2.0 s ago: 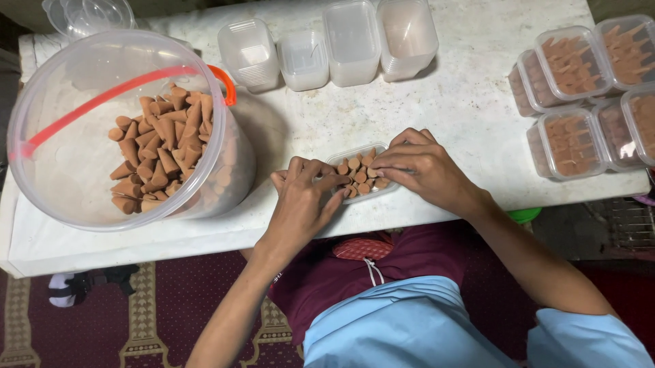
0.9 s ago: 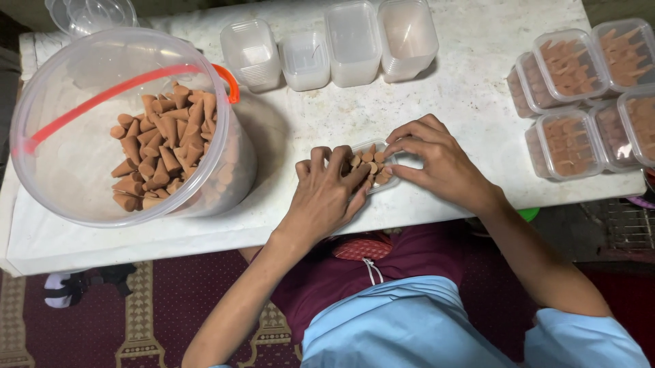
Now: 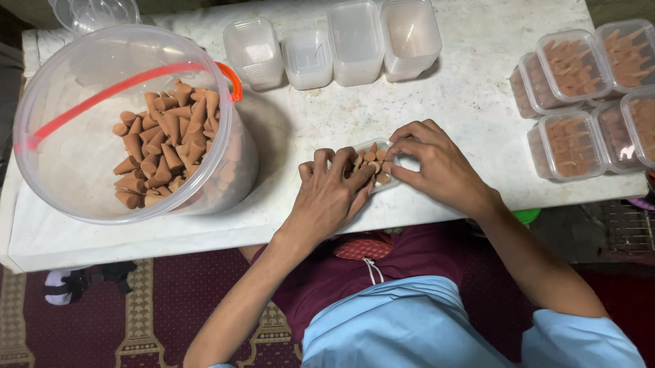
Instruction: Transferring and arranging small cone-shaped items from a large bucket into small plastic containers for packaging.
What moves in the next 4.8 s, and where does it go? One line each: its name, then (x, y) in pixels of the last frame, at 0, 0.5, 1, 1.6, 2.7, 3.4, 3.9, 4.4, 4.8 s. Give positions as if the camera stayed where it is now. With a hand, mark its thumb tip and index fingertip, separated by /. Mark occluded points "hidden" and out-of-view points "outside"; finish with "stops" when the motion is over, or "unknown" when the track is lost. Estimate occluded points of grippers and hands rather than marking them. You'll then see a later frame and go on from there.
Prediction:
left hand: (367, 191)/(369, 172) (368, 190)/(367, 173) (367, 189)/(368, 171) (370, 194)/(366, 172) (336, 209)/(339, 192) (86, 136)/(116, 108) (122, 144)/(128, 120) (124, 138)/(131, 130) (123, 133)/(130, 118)
right hand: (389, 169)/(391, 160) (388, 169)/(392, 163) (387, 166)/(386, 155) (389, 166)/(389, 158) (398, 137)/(397, 130) (155, 121)/(151, 109) (165, 120)/(160, 108) (168, 78)/(162, 80) (190, 96)/(180, 96)

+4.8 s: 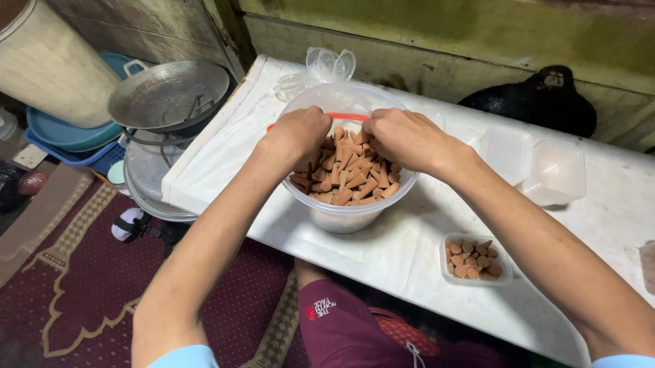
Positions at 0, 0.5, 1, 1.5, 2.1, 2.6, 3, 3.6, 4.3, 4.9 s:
small clear tub of cones: (474, 260) (474, 260) (474, 260) (474, 260) (474, 260) (474, 260) (474, 260) (474, 260) (477, 264) (459, 260)
small brown cone: hidden hidden hidden hidden hidden (399, 131) (398, 133) (395, 136) (536, 259) (509, 277)
left hand: (305, 145)/(314, 137) (305, 131)/(313, 128) (314, 135)/(320, 121) (322, 178)/(337, 160) (327, 185)/(334, 178) (373, 207)/(364, 210) (379, 215)/(373, 208) (350, 188)/(346, 179) (497, 273)/(499, 270) (483, 276)/(487, 273)
right hand: (384, 145)/(373, 141) (383, 152)/(375, 146) (385, 151)/(382, 138) (388, 162)/(378, 142) (394, 158)/(388, 146) (398, 133)/(398, 120) (399, 136)/(397, 123) (398, 143)/(397, 129) (541, 265)/(532, 243) (515, 284)/(510, 277)

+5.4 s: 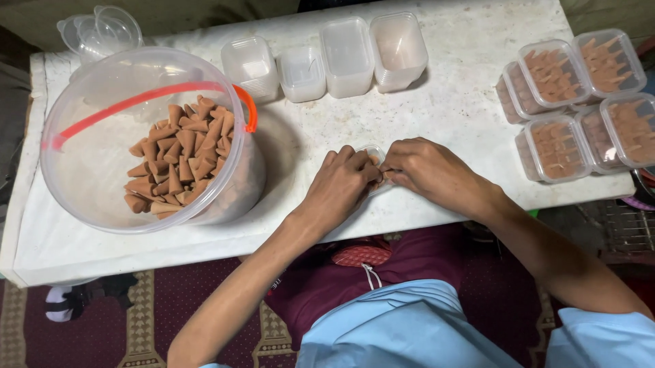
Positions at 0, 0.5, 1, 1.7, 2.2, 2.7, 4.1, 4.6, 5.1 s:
left hand: (372, 182)/(373, 181) (382, 184)/(379, 180) (377, 182)/(374, 180) (378, 189)/(378, 186) (383, 184)/(377, 175) (385, 187)/(382, 184) (345, 198)/(349, 181) (349, 196)/(351, 179) (345, 199)/(343, 194)
right hand: (391, 180)/(387, 173) (407, 175)/(405, 166) (394, 180)/(393, 179) (393, 183)/(392, 181) (397, 178)/(395, 174) (397, 184)/(400, 182) (391, 180)/(384, 175) (387, 188)/(375, 174) (374, 190)/(371, 185)

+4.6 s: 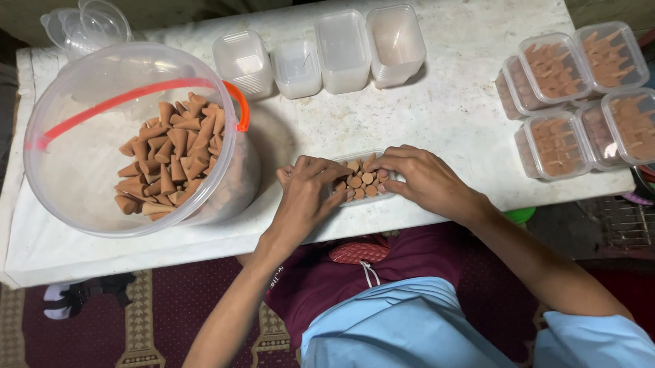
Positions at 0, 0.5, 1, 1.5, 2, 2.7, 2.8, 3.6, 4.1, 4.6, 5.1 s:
left hand: (345, 194)/(348, 176) (341, 196)/(339, 192) (340, 193)/(343, 184) (343, 193)/(346, 178) (349, 194)/(343, 182) (341, 197)/(341, 179) (341, 196)/(342, 181) (330, 191)/(337, 185) (336, 182)/(338, 173) (346, 195)/(344, 191) (344, 191)/(344, 183)
right hand: (384, 185)/(372, 171) (371, 187)/(368, 181) (364, 188)/(362, 182) (362, 184)/(353, 173) (363, 185)/(353, 173) (370, 185)/(368, 178) (366, 186)/(366, 179) (365, 192)/(360, 175) (373, 179)/(370, 176) (382, 182)/(383, 179) (370, 188)/(375, 184)

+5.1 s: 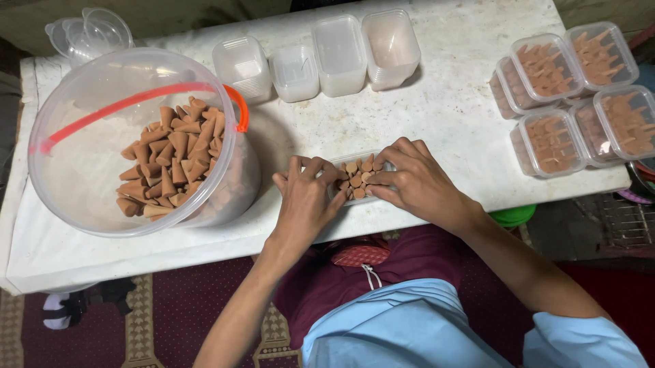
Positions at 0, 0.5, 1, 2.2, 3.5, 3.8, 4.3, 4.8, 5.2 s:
left hand: (343, 192)/(342, 184) (353, 194)/(352, 184) (345, 192)/(345, 168) (342, 195)/(340, 191) (357, 184)/(355, 175) (357, 192)/(354, 190) (362, 193)/(361, 183) (370, 192)/(366, 184) (341, 194)/(341, 185)
right hand: (368, 189)/(373, 185) (374, 189)/(371, 172) (377, 186)/(371, 172) (377, 187)/(370, 166) (380, 178)/(378, 175) (381, 178)/(381, 177) (384, 178)/(388, 179) (382, 184)/(387, 182) (379, 185)/(384, 180)

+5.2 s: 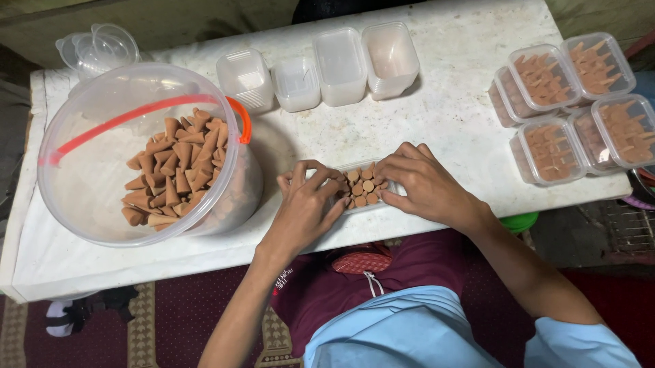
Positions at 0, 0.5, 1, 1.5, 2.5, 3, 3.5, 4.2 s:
clear rectangular plastic lid: (339, 55) (339, 55) (339, 55) (339, 55) (339, 55) (337, 56) (339, 109) (353, 142)
left hand: (342, 202)/(342, 193) (343, 204)/(340, 195) (340, 187)/(343, 185) (347, 189)/(358, 184) (325, 115)/(322, 96) (330, 118)/(329, 91) (317, 104)/(314, 79) (323, 138)/(318, 173)
right hand: (379, 193)/(385, 188) (364, 197)/(366, 191) (373, 175)/(370, 172) (369, 182)/(363, 180) (354, 90)/(348, 82) (348, 79)/(351, 83) (379, 122)/(379, 124) (382, 139)/(373, 122)

